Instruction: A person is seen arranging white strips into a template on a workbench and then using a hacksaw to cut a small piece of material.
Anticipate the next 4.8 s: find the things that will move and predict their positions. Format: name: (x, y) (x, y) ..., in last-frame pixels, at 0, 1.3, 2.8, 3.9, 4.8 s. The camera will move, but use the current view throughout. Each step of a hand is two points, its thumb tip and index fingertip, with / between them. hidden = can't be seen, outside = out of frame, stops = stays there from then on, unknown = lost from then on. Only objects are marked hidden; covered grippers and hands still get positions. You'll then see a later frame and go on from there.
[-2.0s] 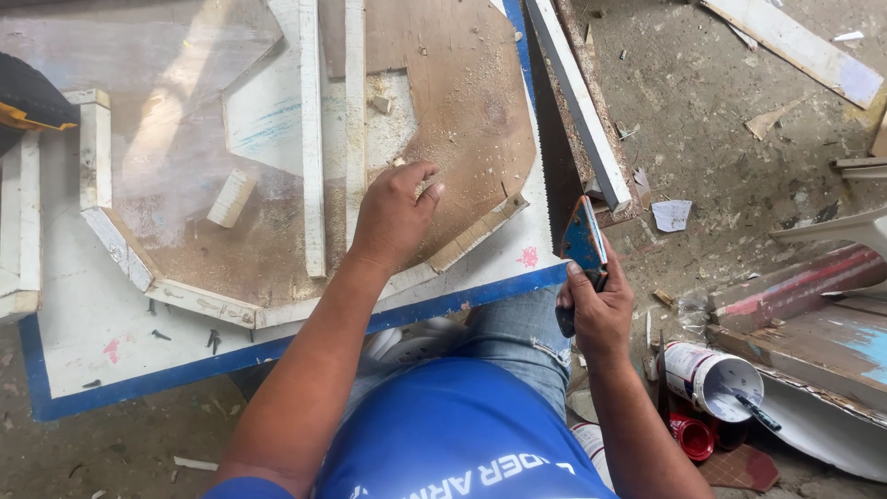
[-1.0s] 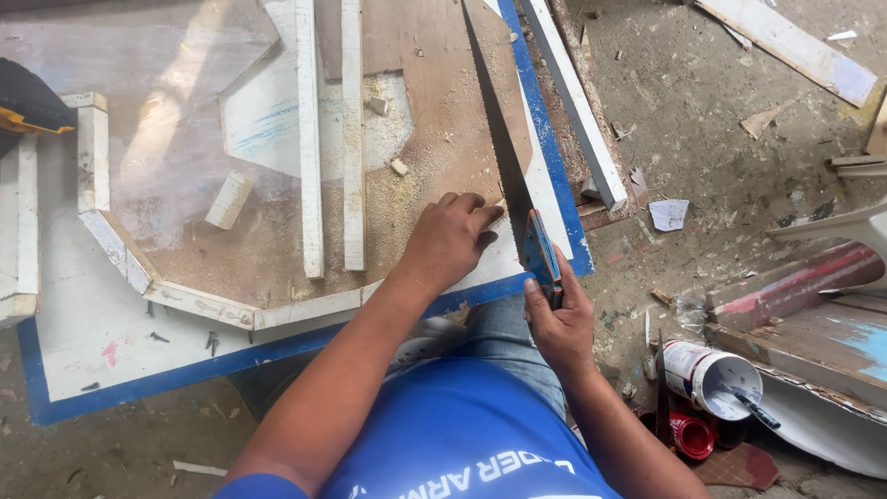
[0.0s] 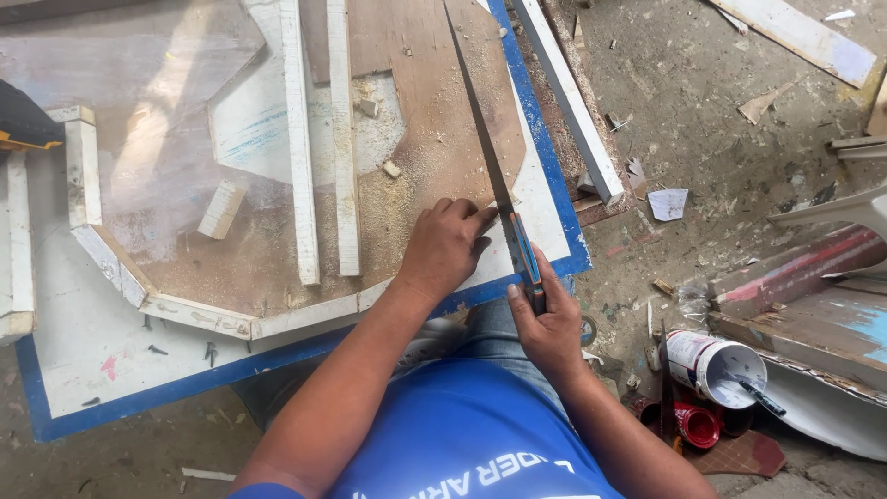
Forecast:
right hand: (517, 288)/(531, 249) (519, 295)/(532, 254) (554, 273)/(547, 237) (550, 265)/(536, 222) (549, 273)/(536, 229)

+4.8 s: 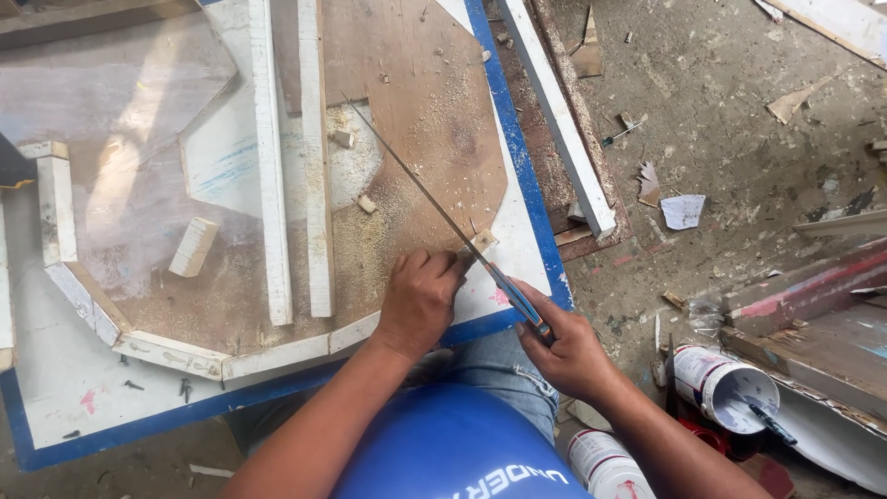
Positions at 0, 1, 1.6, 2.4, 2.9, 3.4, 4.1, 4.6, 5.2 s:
left hand: (460, 274)/(467, 264) (459, 275)/(469, 258) (460, 274)/(467, 258) (460, 274)/(467, 259) (454, 268)/(468, 260) (458, 270)/(468, 257) (451, 268)/(466, 259) (434, 268)/(453, 275) (443, 259)/(454, 271)
right hand: (523, 326)/(509, 280) (526, 324)/(514, 282) (526, 323)/(514, 280) (524, 326)/(511, 281) (528, 326)/(516, 282) (525, 323)/(511, 278) (531, 330)/(517, 282) (551, 357)/(540, 311) (601, 412)/(589, 366)

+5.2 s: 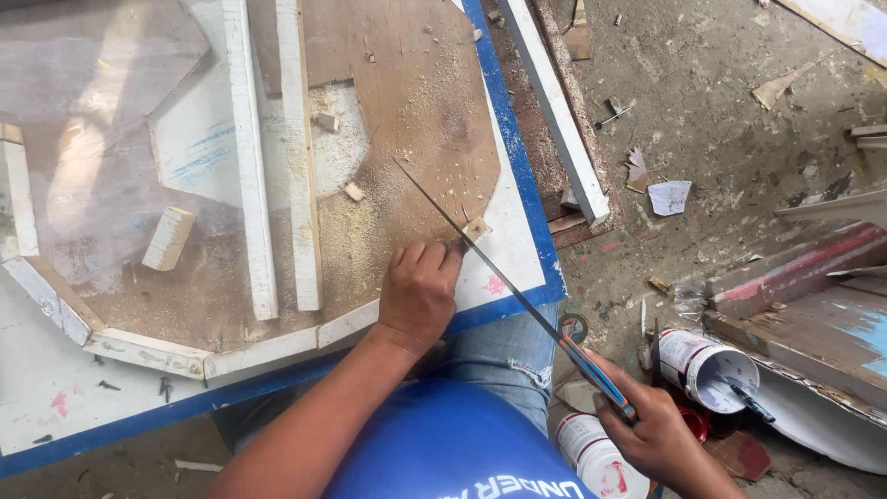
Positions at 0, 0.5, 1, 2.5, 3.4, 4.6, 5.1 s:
right hand: (598, 401)/(585, 356) (540, 326)/(526, 287) (593, 396)/(576, 353) (529, 317)/(517, 277) (523, 321)/(512, 279) (544, 342)/(532, 297) (534, 313)/(534, 278)

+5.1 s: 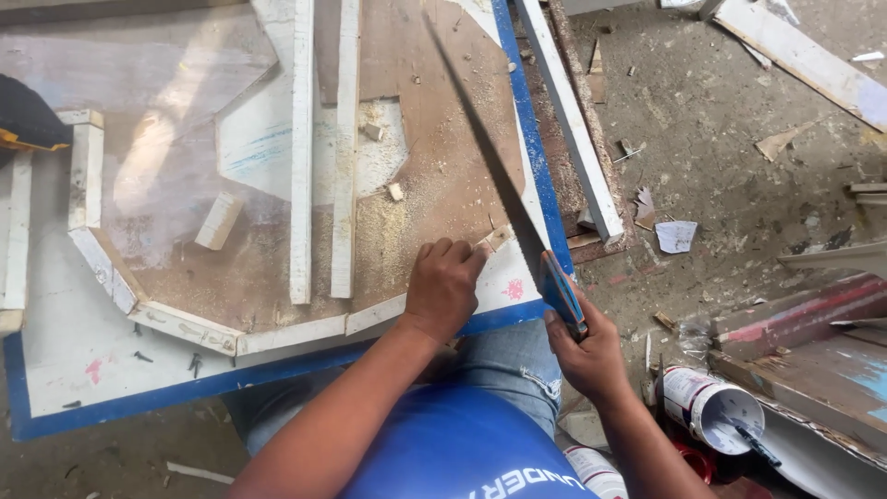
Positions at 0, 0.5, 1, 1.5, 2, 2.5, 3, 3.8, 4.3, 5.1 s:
left hand: (467, 260)/(483, 254) (469, 262)/(479, 258) (468, 254)/(485, 231) (474, 253)/(482, 237) stops
right hand: (552, 315)/(554, 282) (560, 330)/(564, 304) (541, 339)/(552, 301) (537, 347)/(556, 301) (521, 356)/(540, 306) (508, 360)/(525, 307) stops

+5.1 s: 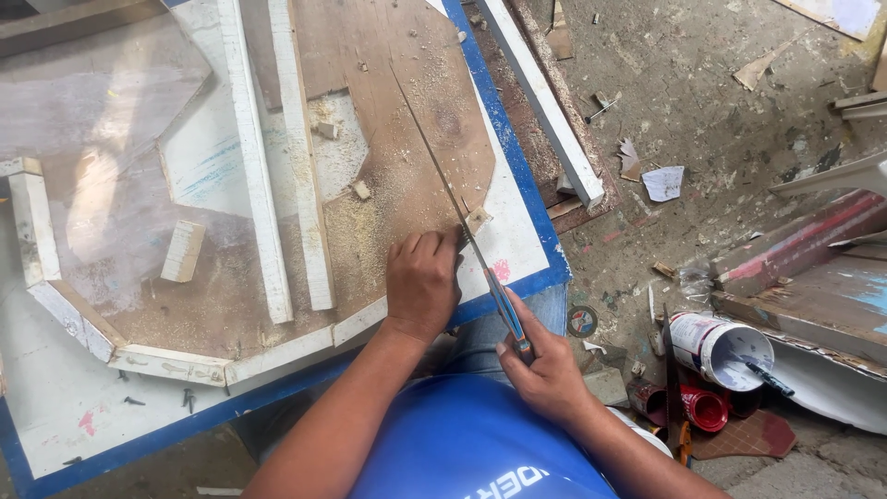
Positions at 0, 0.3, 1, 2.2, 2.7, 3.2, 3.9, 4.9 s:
left hand: (442, 244)/(455, 229) (445, 245)/(456, 230) (398, 208)/(395, 167) (334, 220)/(322, 174) (349, 224)/(338, 178) (455, 265)/(449, 231) (442, 250)/(450, 251) (447, 247)/(453, 248)

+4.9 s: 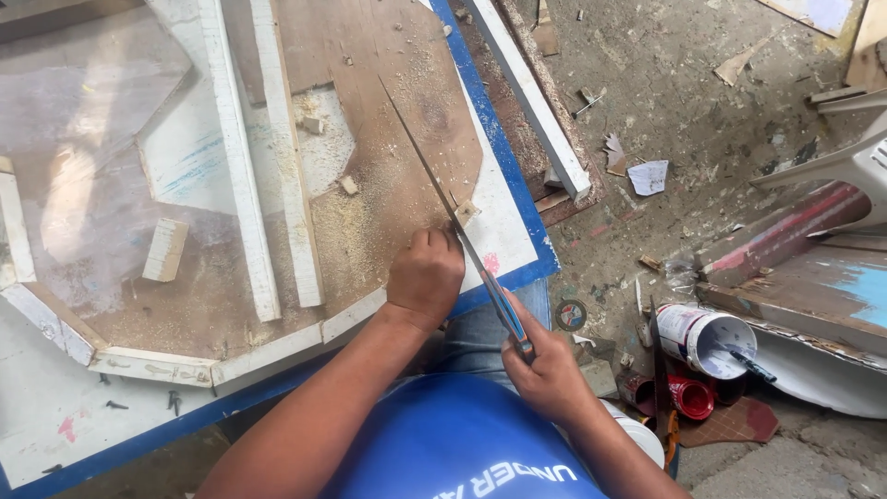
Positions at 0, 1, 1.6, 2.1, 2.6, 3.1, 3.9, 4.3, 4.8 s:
long white wooden strip: (284, 148) (284, 148) (284, 148) (284, 148) (284, 148) (284, 148) (309, 127) (331, 100) (334, 99)
left hand: (437, 241)/(443, 242) (435, 242)/(447, 237) (437, 236)/(448, 229) (444, 231)/(444, 243) (446, 241)/(444, 237) (451, 259)/(438, 234) (349, 196)/(313, 153) (386, 166)/(349, 130) (243, 192)/(222, 170)
right hand: (506, 345)/(500, 289) (510, 340)/(502, 286) (506, 325)/(493, 270) (552, 416)/(547, 361) (501, 327)/(492, 277) (501, 328)/(494, 279) (504, 330)/(497, 280) (500, 330)/(494, 279) (499, 326)/(497, 272)

